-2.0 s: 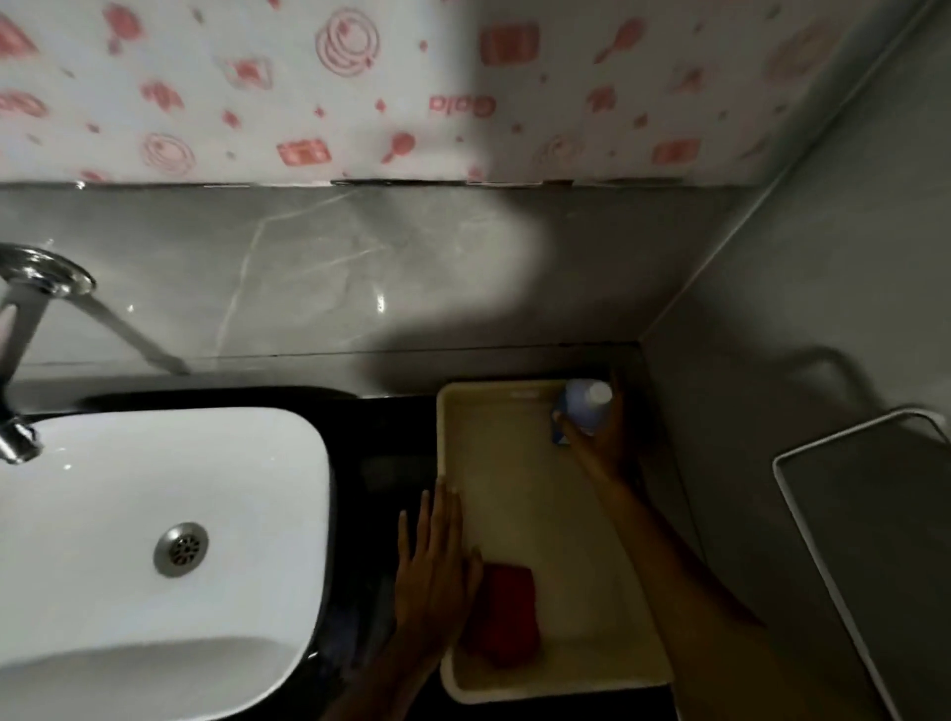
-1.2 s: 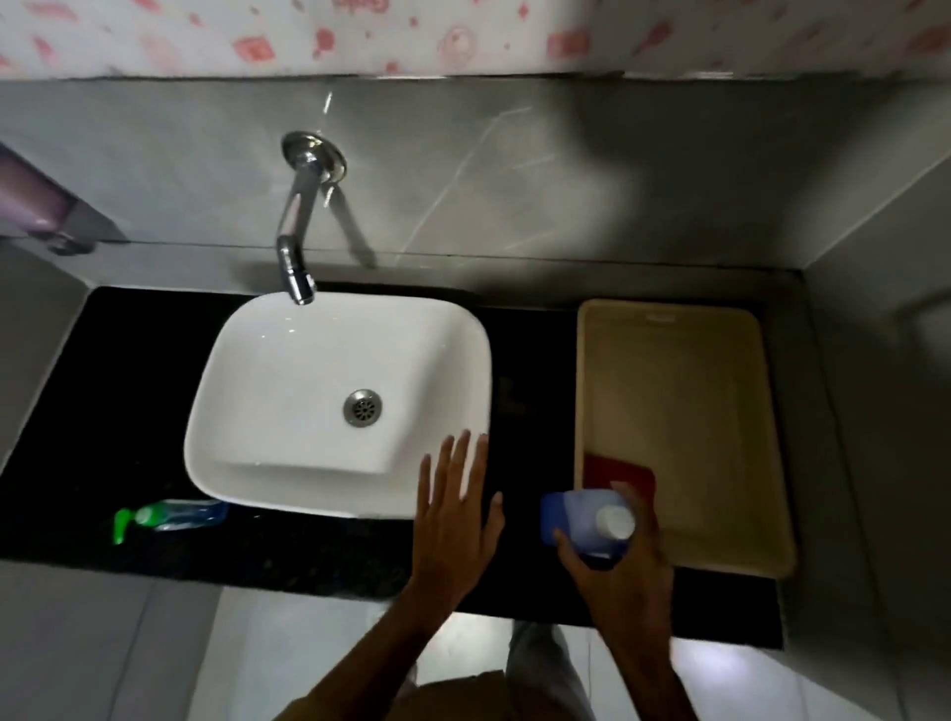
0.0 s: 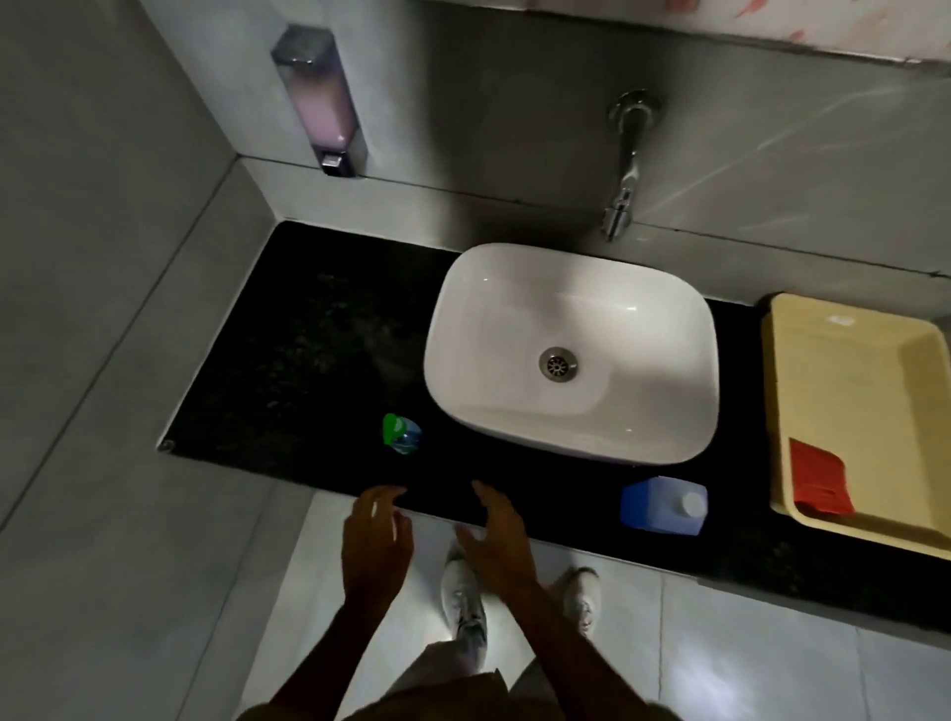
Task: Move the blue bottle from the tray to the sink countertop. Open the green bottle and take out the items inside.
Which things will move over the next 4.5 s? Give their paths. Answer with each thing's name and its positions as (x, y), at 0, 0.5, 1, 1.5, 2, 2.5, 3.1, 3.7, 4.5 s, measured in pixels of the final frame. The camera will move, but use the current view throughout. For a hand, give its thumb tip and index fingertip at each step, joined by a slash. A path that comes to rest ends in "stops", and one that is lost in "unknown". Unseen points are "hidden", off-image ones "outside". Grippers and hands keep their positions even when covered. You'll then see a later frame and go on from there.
clear green-labelled Dettol bottle: (406, 436) (437, 463) (516, 492) (514, 486) (518, 493) (523, 497) (518, 488) stops
green pump cap with tube: (392, 430) (429, 450) (526, 483) (525, 476) (516, 482) (521, 485) (455, 419) (452, 448) (453, 448)
left hand: (398, 518)/(402, 493) (427, 461)/(429, 428) (539, 493)/(508, 475) (533, 499)/(521, 457) (522, 505)/(528, 463) (525, 508)/(538, 465) (467, 435)/(451, 414) (463, 452)/(449, 453) (669, 525)/(664, 489)
right hand: (455, 525)/(476, 484) (426, 468)/(437, 443) (517, 503)/(518, 480) (513, 502)/(517, 476) (515, 502)/(522, 473) (520, 504)/(522, 476) (512, 504)/(518, 474) (511, 512)/(545, 466) (672, 543)/(706, 491)

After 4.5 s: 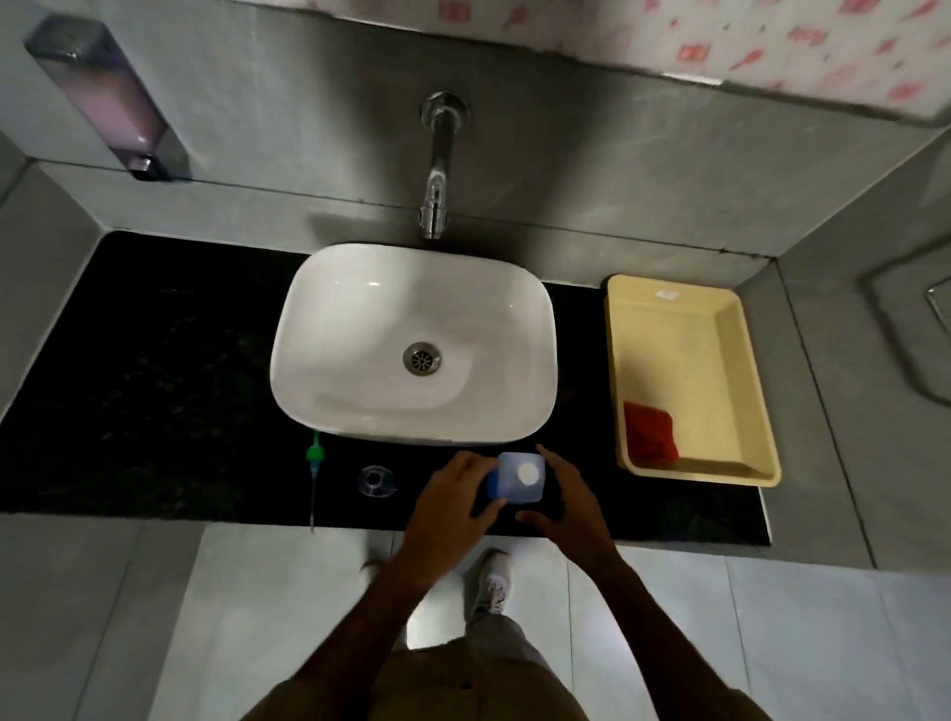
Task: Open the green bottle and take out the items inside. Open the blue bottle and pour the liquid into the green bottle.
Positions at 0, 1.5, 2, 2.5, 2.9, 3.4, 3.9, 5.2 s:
blue refill bottle: (516, 479) (529, 483) (523, 478) (519, 481) (520, 480) (514, 480) (513, 478) outside
white bottle cap: (528, 473) (534, 475) (531, 474) (500, 463) (456, 494) (448, 493) (448, 493) hidden
clear green-labelled Dettol bottle: (377, 482) (377, 482) (377, 482) (377, 482) (377, 482) (377, 482) (374, 484) outside
left hand: (501, 497)/(498, 464) (544, 487)/(513, 477) (554, 490)/(514, 457) (512, 470)/(495, 458) (455, 506)/(451, 489) (409, 545)/(388, 527) (388, 505)/(378, 471) outside

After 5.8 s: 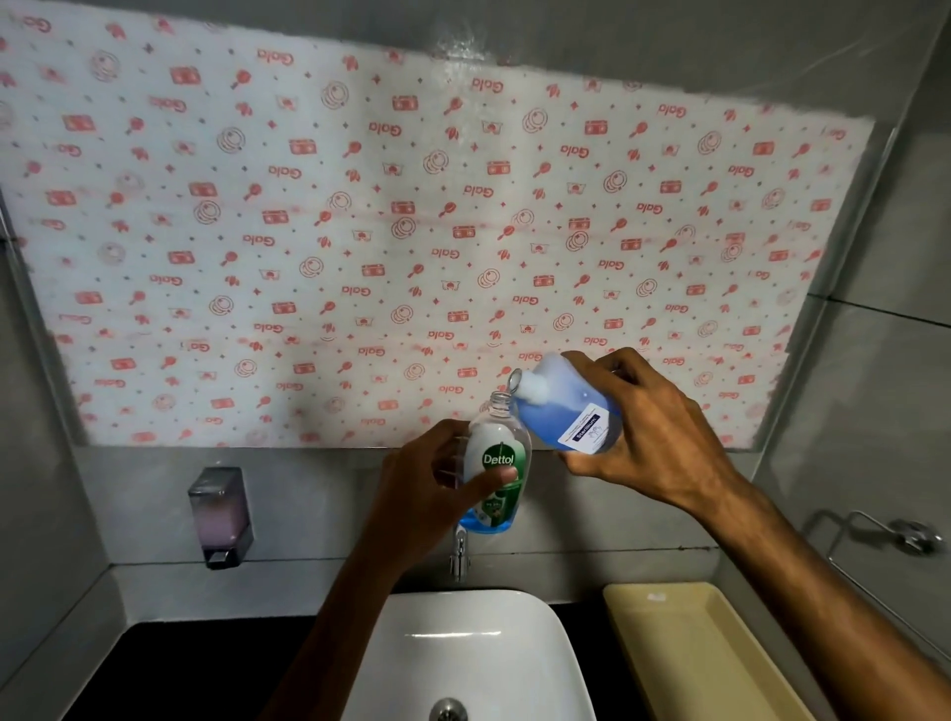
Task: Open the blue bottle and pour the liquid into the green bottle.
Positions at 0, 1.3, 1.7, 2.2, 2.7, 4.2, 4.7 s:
blue refill bottle: (566, 406) (572, 415) (574, 416) (575, 414) (579, 416) (590, 422) (591, 425)
clear green-labelled Dettol bottle: (495, 468) (495, 486) (498, 487) (499, 488) (502, 489) (512, 496) (512, 498)
left hand: (508, 469)/(486, 430) (505, 485)/(480, 443) (508, 487)/(483, 445) (511, 490)/(485, 446) (511, 489)/(487, 449) (524, 499)/(499, 451) (524, 501)/(499, 458)
right hand: (562, 459)/(577, 366) (574, 474)/(579, 366) (581, 475)/(579, 367) (580, 473)/(583, 362) (584, 473)/(585, 360) (589, 476)/(594, 359) (591, 480)/(598, 363)

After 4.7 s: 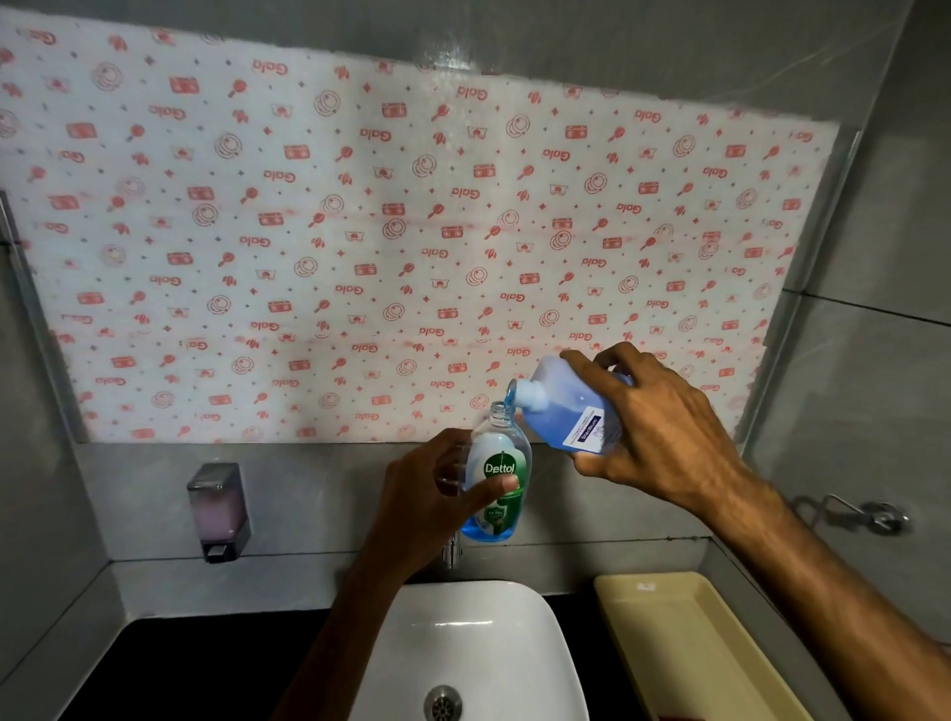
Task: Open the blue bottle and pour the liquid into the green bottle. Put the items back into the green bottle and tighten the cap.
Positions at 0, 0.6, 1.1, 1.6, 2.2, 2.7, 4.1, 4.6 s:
blue refill bottle: (568, 407) (563, 474) outside outside stops
clear green-labelled Dettol bottle: (495, 476) (495, 529) outside outside outside outside outside outside
left hand: (505, 479)/(483, 439) (506, 539)/(481, 499) outside outside outside outside outside outside
right hand: (568, 458)/(574, 349) (563, 525)/(572, 429) outside outside outside outside outside outside

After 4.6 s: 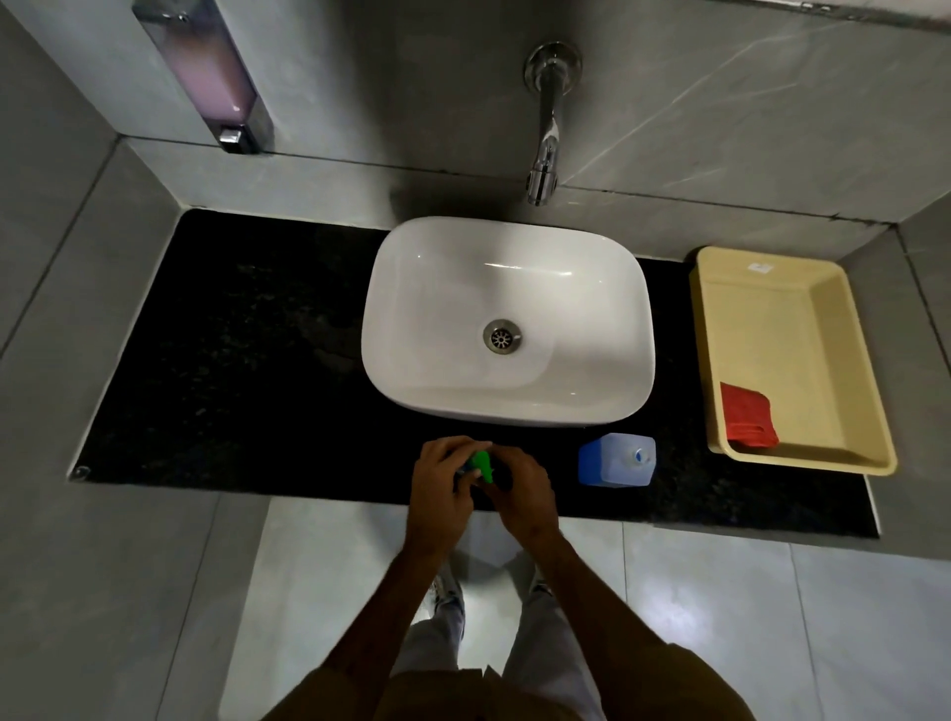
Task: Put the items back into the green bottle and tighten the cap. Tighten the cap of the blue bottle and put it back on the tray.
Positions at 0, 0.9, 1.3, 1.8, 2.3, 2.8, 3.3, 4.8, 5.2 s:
white bottle cap: (537, 474) (537, 474) (537, 474) (537, 474) (537, 474) (537, 474) (537, 474) (639, 454) (640, 452)
clear green-labelled Dettol bottle: (483, 471) (477, 466) (479, 470) (481, 470) (479, 469) (378, 444) (353, 433) (395, 435) (395, 435)
green pump cap with tube: (480, 462) (480, 452) (479, 457) (477, 460) (476, 459) (361, 435) (337, 426) (368, 427) (368, 427)
left hand: (471, 471)/(482, 441) (485, 479)/(481, 433) (490, 480)/(485, 434) (483, 466)/(485, 444) (483, 482)/(475, 439) (367, 455)/(363, 421) (346, 452)/(338, 410) (649, 462)/(634, 432) (660, 464)/(640, 434)
right hand: (478, 476)/(482, 448) (481, 477)/(482, 456) (484, 476)/(481, 446) (478, 473)/(481, 448) (483, 478)/(481, 444) (380, 453)/(382, 424) (360, 448)/(369, 408) (646, 473)/(645, 444) (642, 482)/(646, 436)

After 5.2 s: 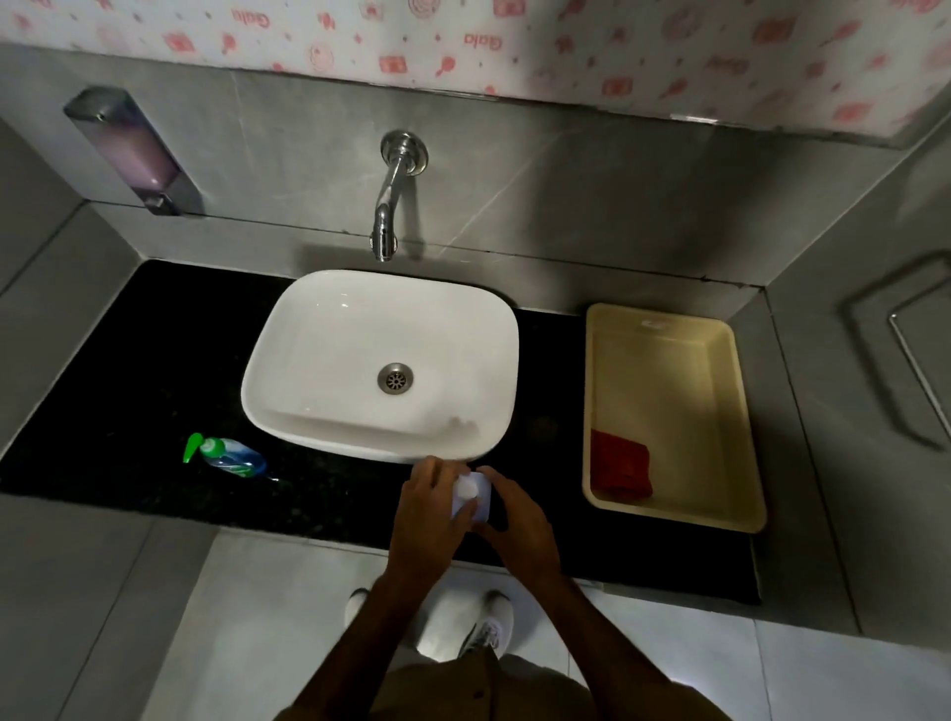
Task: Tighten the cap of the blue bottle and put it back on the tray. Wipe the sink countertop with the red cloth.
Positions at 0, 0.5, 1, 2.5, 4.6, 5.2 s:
blue refill bottle: (473, 498) (473, 503) (470, 500) (473, 499) (700, 341) (700, 341)
white bottle cap: (467, 488) (470, 493) (467, 491) (468, 491) (725, 319) (725, 319)
left hand: (478, 499)/(465, 470) (473, 498)/(483, 471) (477, 509)/(473, 466) (474, 496)/(468, 486) (600, 418)/(598, 388) (575, 450)/(572, 418)
right hand: (472, 519)/(489, 475) (469, 518)/(485, 465) (469, 519)/(485, 473) (468, 521)/(486, 468) (681, 381)/(717, 367) (609, 462)/(619, 437)

